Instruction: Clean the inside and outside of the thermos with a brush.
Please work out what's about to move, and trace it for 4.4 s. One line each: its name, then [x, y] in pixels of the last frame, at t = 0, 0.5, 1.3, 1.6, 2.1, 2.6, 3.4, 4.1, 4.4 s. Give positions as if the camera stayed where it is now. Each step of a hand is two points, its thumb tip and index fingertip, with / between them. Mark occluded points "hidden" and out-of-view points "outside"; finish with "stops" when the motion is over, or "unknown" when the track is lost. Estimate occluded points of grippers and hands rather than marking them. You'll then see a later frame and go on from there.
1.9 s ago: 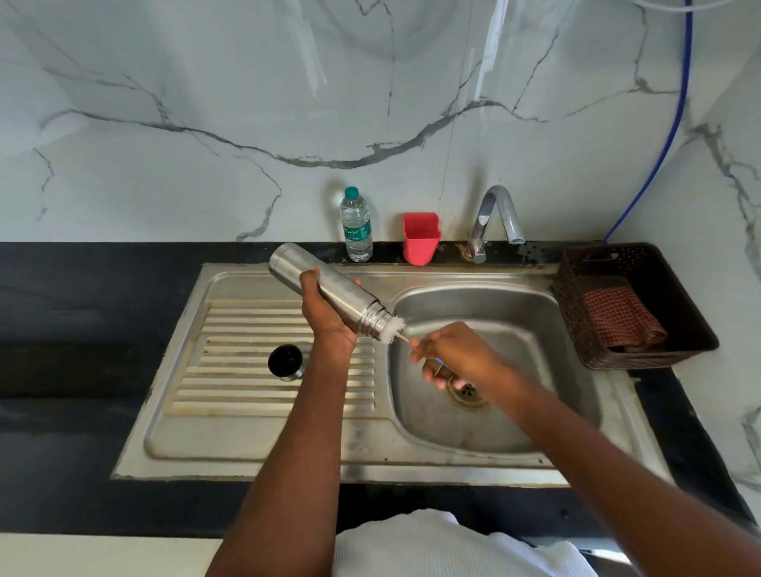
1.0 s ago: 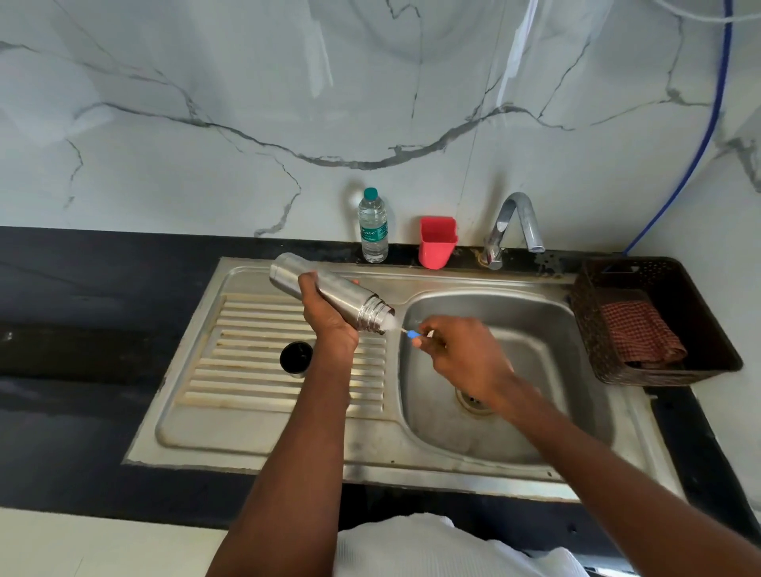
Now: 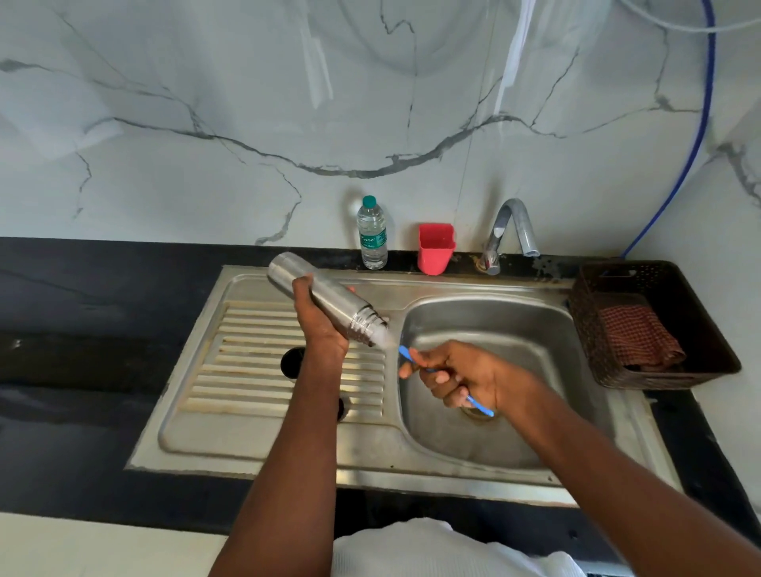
stainless steel thermos: [325, 295] [324, 298] [350, 303] [335, 299] [334, 299] [330, 305] [317, 294] [325, 270] [327, 264]
blue and white bottle brush: [385, 340] [382, 339] [407, 344] [398, 340] [391, 336] [396, 346] [424, 354] [429, 352] [431, 331]
left hand: [318, 275]/[334, 281] [314, 278]/[326, 285] [345, 281]/[354, 291] [329, 277]/[340, 286] [326, 278]/[338, 286] [324, 285]/[334, 292] [311, 277]/[319, 283] [325, 252]/[331, 262] [328, 241]/[327, 255]
right hand: [411, 353]/[404, 373] [413, 348]/[417, 374] [415, 341]/[418, 362] [422, 347]/[429, 366] [423, 353]/[428, 372] [435, 356]/[436, 380] [450, 368]/[465, 377] [446, 376]/[451, 384] [463, 356]/[469, 360]

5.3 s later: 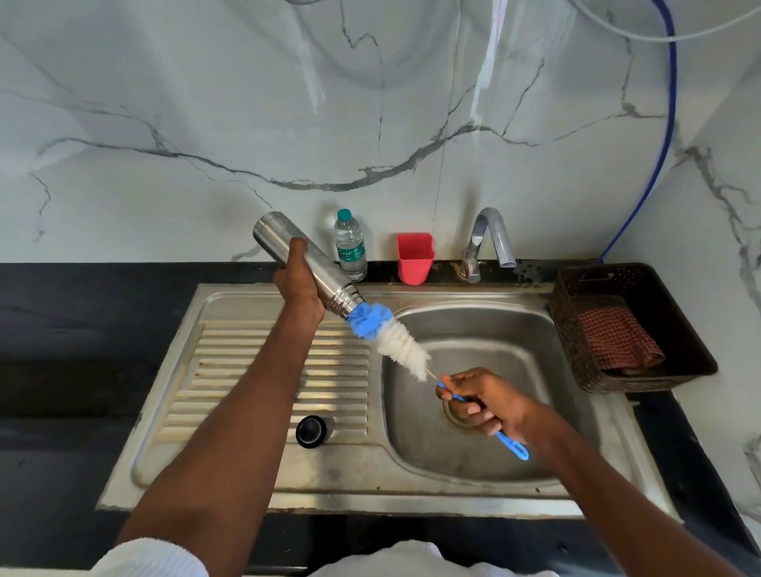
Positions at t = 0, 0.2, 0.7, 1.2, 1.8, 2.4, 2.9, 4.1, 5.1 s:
stainless steel thermos: [308, 262] [307, 262] [302, 263] [295, 267] [314, 299] [336, 324] [356, 337] [348, 346] [341, 343]
blue and white bottle brush: [410, 356] [416, 340] [407, 357] [403, 357] [442, 352] [418, 374] [400, 356] [408, 365] [428, 325]
left hand: [310, 241]/[308, 256] [308, 240]/[303, 254] [304, 246]/[306, 257] [294, 249]/[295, 261] [299, 270]/[315, 286] [322, 296]/[354, 300] [343, 318]/[363, 335] [332, 319]/[356, 337] [326, 297]/[366, 317]
right hand: [440, 378]/[449, 397] [438, 368]/[439, 375] [434, 375]/[430, 393] [433, 375]/[435, 397] [464, 390]/[455, 383] [453, 398]/[441, 387] [434, 374]/[425, 369] [436, 385]/[428, 379] [462, 364]/[443, 344]

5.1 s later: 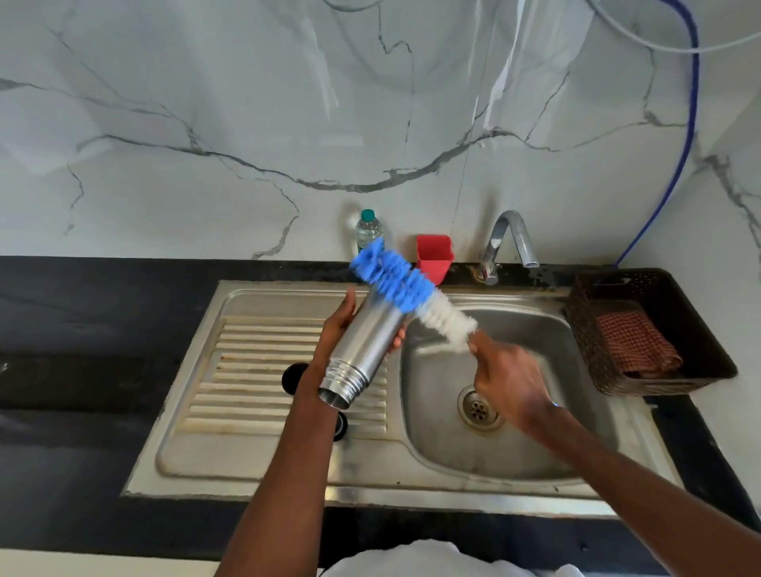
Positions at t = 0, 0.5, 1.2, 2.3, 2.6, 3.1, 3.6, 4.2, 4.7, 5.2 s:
stainless steel thermos: [369, 337] [370, 338] [379, 344] [373, 347] [358, 356] [370, 342] [379, 341] [390, 334] [420, 309] [426, 320]
blue and white bottle brush: [452, 322] [453, 324] [441, 362] [456, 347] [441, 383] [436, 380] [446, 385] [503, 323] [491, 317] [479, 311]
left hand: [358, 290]/[392, 313] [368, 299]/[390, 316] [364, 316]/[386, 315] [381, 307]/[406, 324] [346, 334]/[359, 328] [337, 353]/[372, 346] [367, 341]/[395, 353] [414, 343]/[405, 299] [431, 337]/[425, 282] [433, 347]/[432, 296]
right hand: [486, 361]/[467, 341] [474, 352]/[467, 340] [468, 389]/[466, 387] [475, 375]/[473, 376] [466, 410]/[465, 412] [462, 403]/[461, 408] [466, 414]/[466, 419] [526, 344]/[527, 350] [515, 349]/[509, 346] [504, 341]/[495, 333]

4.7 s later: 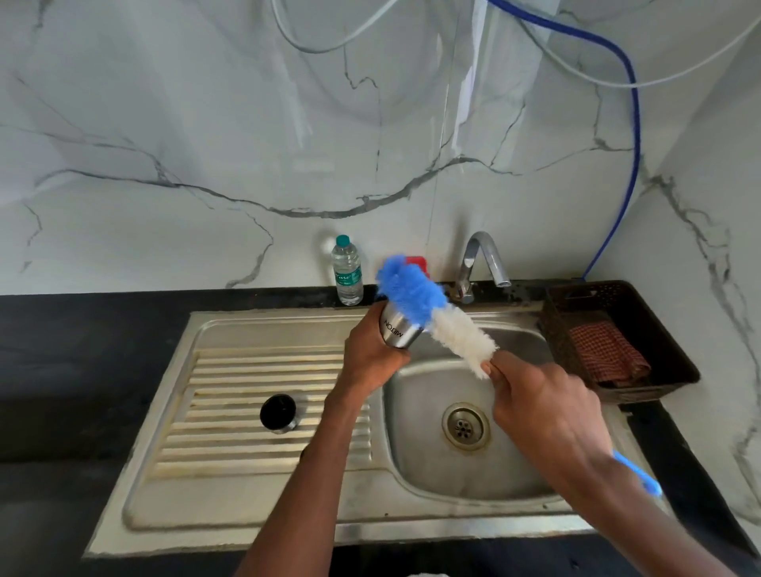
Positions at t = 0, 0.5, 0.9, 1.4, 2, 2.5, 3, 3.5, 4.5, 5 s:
stainless steel thermos: [398, 333] [405, 343] [397, 334] [348, 316] [346, 339] [352, 333] [356, 344] [346, 315] [345, 339] [355, 348]
blue and white bottle brush: [467, 339] [456, 333] [457, 329] [454, 379] [443, 351] [454, 348] [446, 340] [438, 344] [443, 323] [443, 363]
left hand: [411, 361]/[402, 305] [414, 371]/[410, 319] [409, 362]/[397, 316] [349, 306]/[335, 291] [338, 318]/[324, 327] [356, 318]/[329, 316] [348, 317]/[343, 339] [339, 298]/[319, 308] [352, 335]/[323, 320] [349, 321]/[357, 337]
right hand: [493, 370]/[487, 367] [481, 363]/[473, 354] [478, 355]/[475, 354] [474, 410]/[469, 409] [461, 382]/[454, 378] [473, 375]/[468, 373] [460, 366]/[454, 366] [444, 369]/[450, 382] [451, 347]/[449, 361] [464, 399]/[459, 382]

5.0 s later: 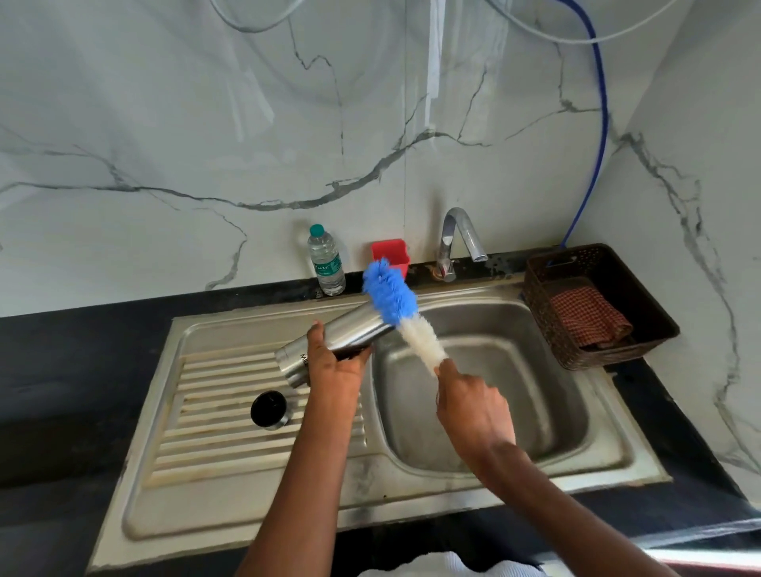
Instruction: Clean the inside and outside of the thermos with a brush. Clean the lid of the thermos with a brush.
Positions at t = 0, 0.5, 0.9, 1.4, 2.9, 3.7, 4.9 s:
stainless steel thermos: [338, 338] [337, 332] [342, 333] [342, 312] [251, 331] [204, 342] [214, 348]
blue and white bottle brush: [426, 344] [455, 344] [432, 359] hidden [408, 393] [336, 380] [345, 383]
left hand: [328, 312]/[339, 327] [330, 315]/[332, 324] [321, 319]/[339, 330] [346, 311]/[314, 296] [253, 324]/[222, 321] [231, 339]/[185, 316] [241, 363]/[193, 333]
right hand: [448, 378]/[443, 362] [478, 361]/[490, 375] [445, 397]/[453, 399] unknown

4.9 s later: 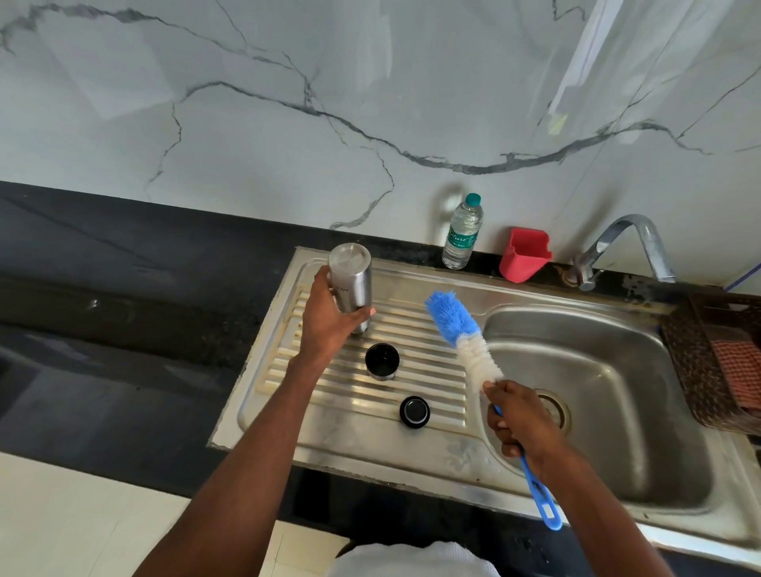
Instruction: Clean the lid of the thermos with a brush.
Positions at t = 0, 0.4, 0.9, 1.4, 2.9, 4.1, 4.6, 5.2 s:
blue and white bottle brush: [479, 363] [498, 360] [501, 382] [608, 375] [577, 392] [553, 389] [562, 387] [548, 377]
steel cup lid with black interior: [382, 362] [382, 362] [387, 360] [462, 316] [490, 340] [490, 317] [483, 319] [476, 316]
left hand: [378, 311]/[340, 269] [360, 373]/[344, 350] [406, 376]/[393, 347] [471, 314]/[464, 310] [504, 321]/[499, 329] [499, 295]/[488, 307] [492, 298]/[484, 309] [485, 292]/[477, 304]
right hand: [488, 388]/[484, 399] [508, 382]/[504, 380] [524, 400]/[516, 389] [629, 394]/[624, 359] [614, 411]/[588, 394] [578, 400]/[577, 413] [576, 406]/[577, 414] [569, 384]/[567, 389]

